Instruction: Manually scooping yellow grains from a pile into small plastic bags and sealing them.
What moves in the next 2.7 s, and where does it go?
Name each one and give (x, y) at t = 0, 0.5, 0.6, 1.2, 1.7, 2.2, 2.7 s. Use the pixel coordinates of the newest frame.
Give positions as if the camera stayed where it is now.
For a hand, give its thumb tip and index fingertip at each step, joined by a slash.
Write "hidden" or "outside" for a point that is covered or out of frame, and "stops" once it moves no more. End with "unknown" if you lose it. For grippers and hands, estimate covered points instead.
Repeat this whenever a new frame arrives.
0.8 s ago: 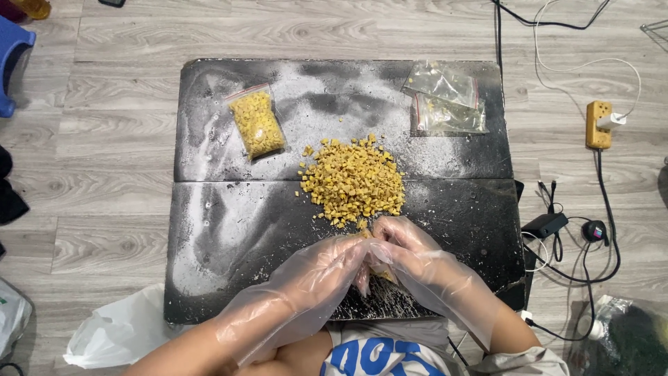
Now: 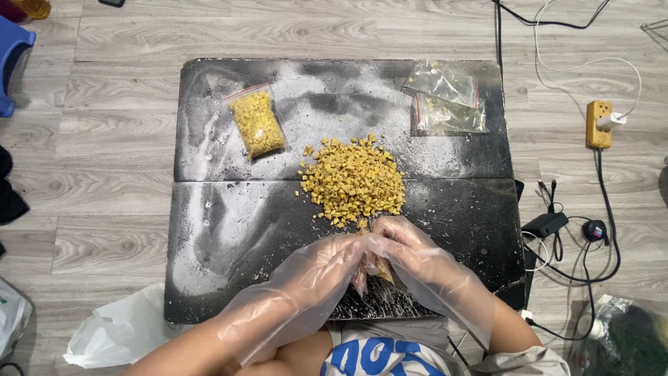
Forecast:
small plastic bag of yellow grains: (378, 263) (376, 260) (374, 260) (370, 252) (368, 248) stops
left hand: (360, 251)/(371, 261) (368, 256)/(371, 264) (370, 257)/(379, 257) (376, 276)/(377, 261) (378, 277)/(369, 265) (379, 278)/(371, 267) (380, 268)/(373, 264)
right hand: (379, 244)/(377, 247) (388, 243)/(377, 225) (389, 241)/(379, 222) (378, 242)/(369, 227) (379, 260)/(387, 248) (375, 256)/(386, 251) (372, 251)/(365, 249)

